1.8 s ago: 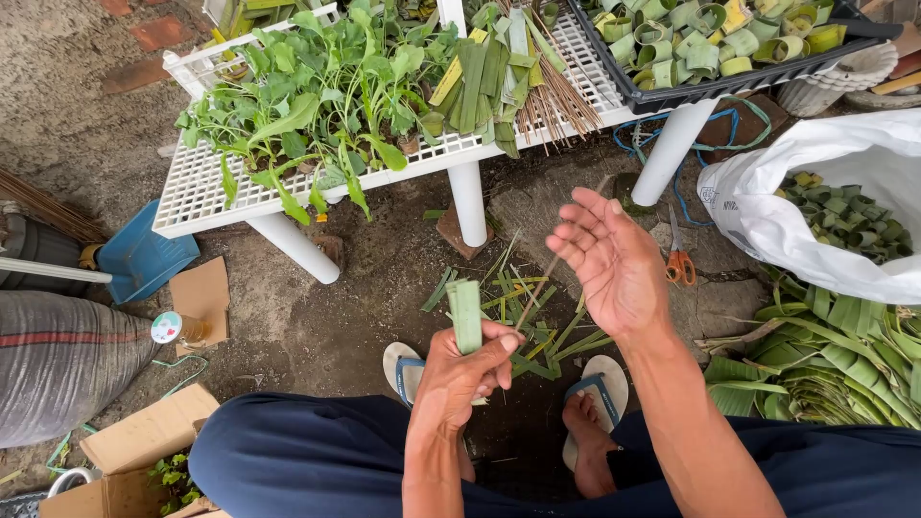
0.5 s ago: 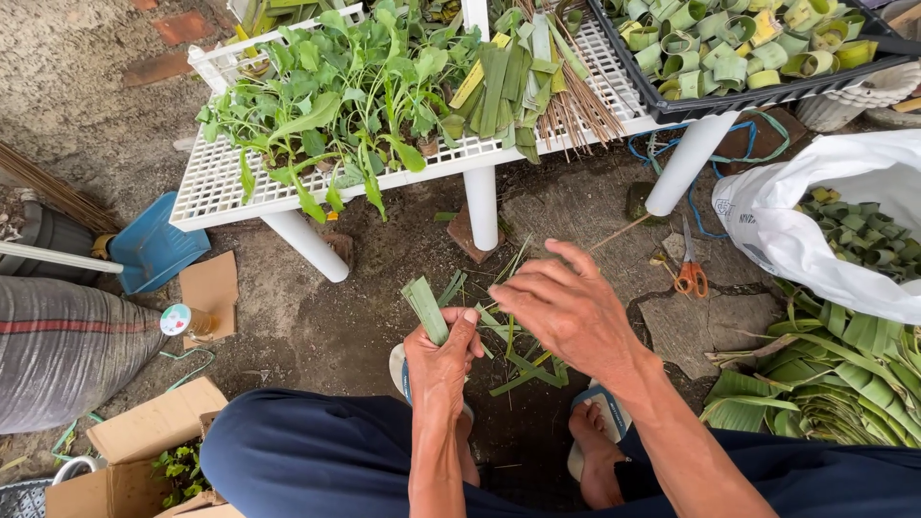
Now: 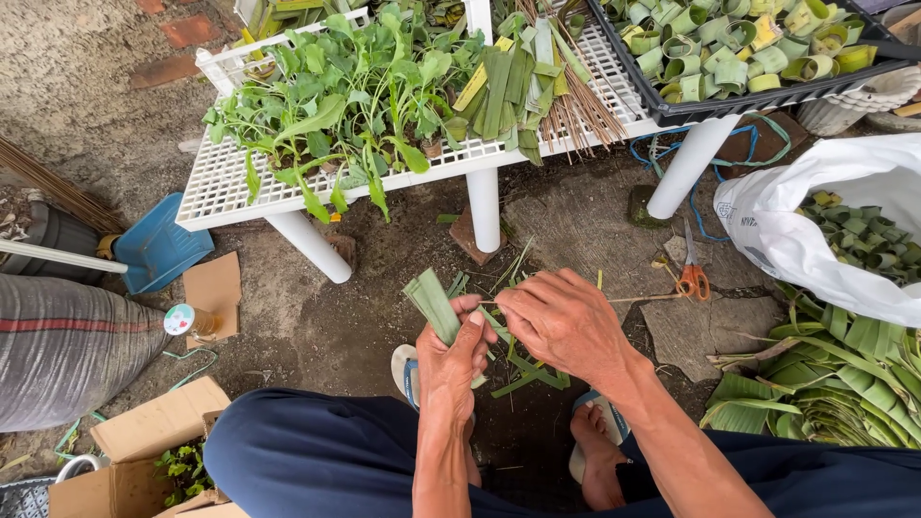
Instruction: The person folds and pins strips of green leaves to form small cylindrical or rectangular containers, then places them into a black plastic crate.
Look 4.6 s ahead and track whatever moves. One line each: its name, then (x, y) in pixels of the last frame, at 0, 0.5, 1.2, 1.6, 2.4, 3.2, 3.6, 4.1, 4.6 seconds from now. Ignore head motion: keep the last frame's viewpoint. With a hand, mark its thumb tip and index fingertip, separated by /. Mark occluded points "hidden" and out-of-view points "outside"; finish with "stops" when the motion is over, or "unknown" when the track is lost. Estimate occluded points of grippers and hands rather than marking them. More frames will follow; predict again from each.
bunch of green leaf strips: (436, 309) (455, 309) (473, 306) (476, 297) (477, 312) (473, 309) (484, 283) (484, 224) (476, 223)
thin wooden stick: (612, 301) (629, 327) hidden hidden hidden hidden hidden (656, 210) (627, 198)
green leaf strip: hidden (476, 316) (508, 318) (502, 330) (494, 308) hidden hidden hidden hidden
left hand: (477, 313)/(481, 300) (478, 316)/(482, 292) (504, 315)/(518, 307) (485, 313)/(519, 307) (498, 325)/(522, 331) (484, 327)/(514, 304) (496, 291)/(502, 268) (507, 223)/(521, 237) (502, 219)/(515, 242)
right hand: (506, 305)/(497, 303) (537, 294)/(520, 283) (523, 290)/(520, 248) (520, 297)/(510, 262) (510, 285)/(499, 249) (537, 236)/(544, 214) (539, 227)/(533, 198) (537, 186)/(510, 152) (525, 193)/(483, 163)

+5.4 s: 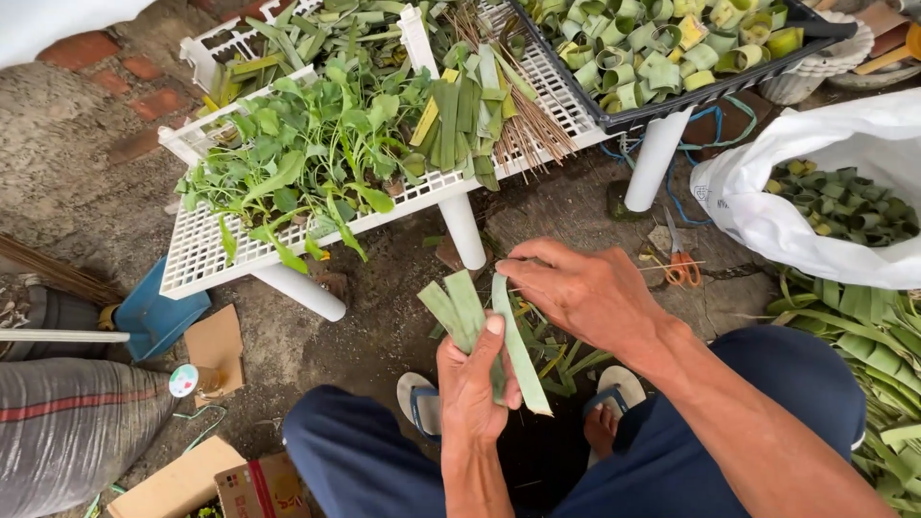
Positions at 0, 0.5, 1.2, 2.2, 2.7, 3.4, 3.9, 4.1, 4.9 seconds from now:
bunch of green leaf strips: (460, 317) (439, 314) (444, 301) (427, 316) (474, 320) (472, 308) (468, 311) (460, 302) (451, 304)
thin wooden stick: (648, 268) (611, 261) hidden hidden (665, 284) (654, 287) (646, 288) (643, 289) hidden
green leaf strip: (518, 345) (492, 320) (485, 328) (486, 321) (537, 339) (535, 303) (525, 305) (520, 307) (509, 309)
left hand: (501, 318)/(509, 329) (489, 318)/(481, 326) (459, 288)/(476, 279) (471, 312)/(474, 323) (526, 335)/(522, 336) (518, 308)/(505, 284) (504, 310)/(516, 298) (499, 301)/(514, 300) (505, 309)/(515, 303)
right hand: (520, 280)/(503, 266) (493, 281)/(457, 244) (500, 328)/(504, 305) (583, 289)/(584, 241) (544, 292)/(533, 282) (558, 310)/(543, 300) (537, 305)/(529, 293) (536, 302)/(526, 292) (518, 286)/(514, 311)

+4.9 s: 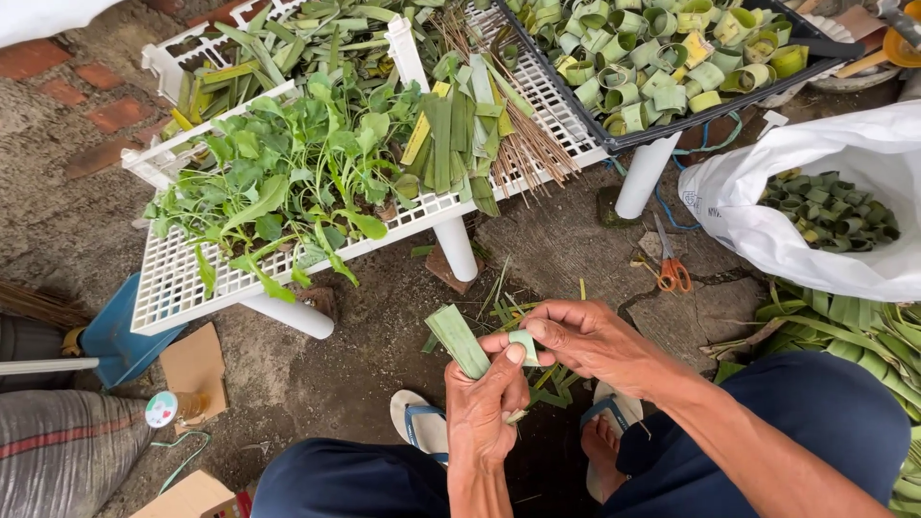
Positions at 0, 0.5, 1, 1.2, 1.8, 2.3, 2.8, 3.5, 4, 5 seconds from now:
bunch of green leaf strips: (459, 342) (456, 327) (467, 328) (477, 330) (511, 335) (484, 321) (460, 324) (471, 319) (468, 316) (532, 304)
thin wooden stick: hidden hidden (668, 341) (671, 344) (674, 348) (690, 349) (692, 329) hidden hidden hidden
green leaf strip: (522, 347) (504, 307) (506, 302) (509, 300) (521, 294) (525, 303) (523, 309) (542, 320) (531, 321) (538, 273)
left hand: (518, 348)/(526, 338) (499, 319)/(495, 304) (503, 318)/(498, 307) (506, 319)/(503, 303) (520, 321)/(520, 304) (524, 315)/(524, 305) (521, 318)/(512, 307) (529, 331)/(527, 319) (520, 329)/(521, 320) (540, 296)/(534, 281)
right hand: (533, 325)/(528, 349) (545, 323)/(525, 290) (536, 317)/(517, 297) (540, 320)/(523, 295) (544, 319)/(530, 293) (553, 320)/(538, 301) (559, 323)/(541, 307) (567, 322)/(547, 314) (553, 324)/(537, 317) (556, 291)/(545, 285)

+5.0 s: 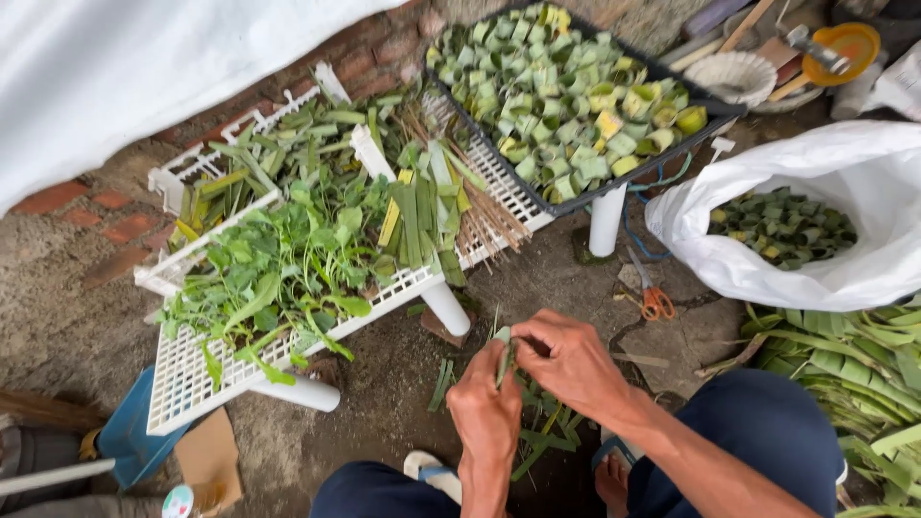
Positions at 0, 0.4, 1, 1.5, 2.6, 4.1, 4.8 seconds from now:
bunch of green leaf strips: (502, 364) (442, 349) (453, 356) (420, 268) (445, 283) (428, 279) (448, 294)
green leaf strip: (504, 335) (495, 337) (505, 330) (632, 116) (540, 31) hidden hidden
green leaf strip: hidden hidden hidden hidden hidden (456, 291) (479, 320)
left hand: (508, 356)/(501, 342) (498, 346)/(485, 336) (511, 342)/(507, 339) (451, 287)/(420, 272) (442, 285)/(472, 275) (460, 294)/(465, 291) (469, 306)/(491, 297)
right hand: (521, 349)/(511, 345) (516, 341)/(518, 350) (541, 337)/(529, 322) (620, 117)/(611, 120) (550, 41)/(533, 49) (493, 264)/(479, 242) (476, 288)/(480, 245)

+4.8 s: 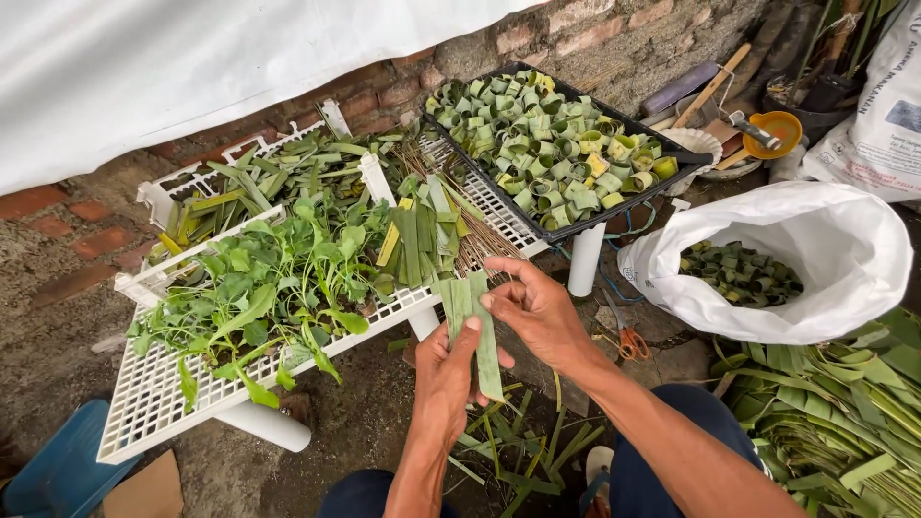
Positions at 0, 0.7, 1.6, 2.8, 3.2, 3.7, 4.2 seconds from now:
bunch of green leaf strips: (455, 307) (437, 314) (439, 314) (426, 314) (425, 314) (426, 313) (450, 311)
green leaf strip: (484, 334) (474, 318) (480, 321) (478, 329) (473, 314) (458, 302) (461, 297)
left hand: (476, 318)/(494, 312) (466, 320)/(480, 323) (467, 333)/(478, 303) (473, 331)/(479, 321) (471, 319)/(473, 303) (458, 317)/(453, 302) (456, 311)/(463, 299)
right hand: (483, 301)/(484, 263) (486, 296)/(470, 277) (491, 319)/(482, 318) (487, 311)/(480, 327) (499, 291)/(472, 295) (488, 324)/(469, 303) (488, 324)/(471, 311)

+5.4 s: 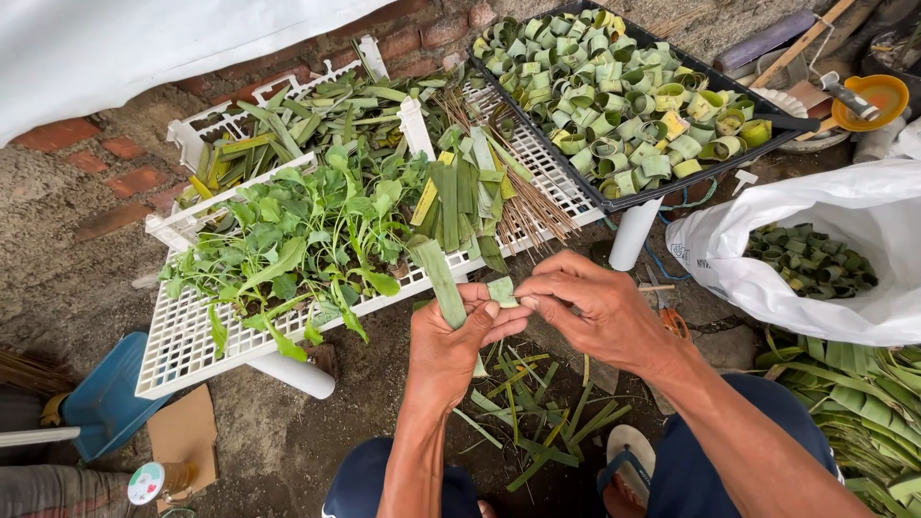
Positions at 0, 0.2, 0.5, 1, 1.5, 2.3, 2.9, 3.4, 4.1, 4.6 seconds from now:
bunch of green leaf strips: (439, 283) (450, 286) (451, 285) (453, 286) (460, 282) (480, 266) (494, 268) (472, 280) (475, 267) (516, 285)
green leaf strip: (502, 292) (509, 299) (509, 300) (510, 300) (513, 288) (537, 274) (552, 274) (597, 15) hidden hidden
left hand: (497, 303)/(503, 295) (504, 308)/(510, 303) (506, 309)/(511, 302) (506, 311)/(516, 300) (514, 305)/(517, 289) (533, 284)/(533, 278) (547, 289)/(540, 279) (481, 283)/(497, 260) (499, 267)/(504, 256) (554, 303)/(567, 300)
right hand: (534, 297)/(514, 291) (538, 293)/(514, 294) (529, 291)/(513, 294) (527, 293)/(517, 300) (536, 294)/(527, 289) (559, 271)/(545, 276) (568, 282)/(560, 289) (592, 26)/(600, 41) (557, 178)/(539, 155) (560, 276)/(569, 246)

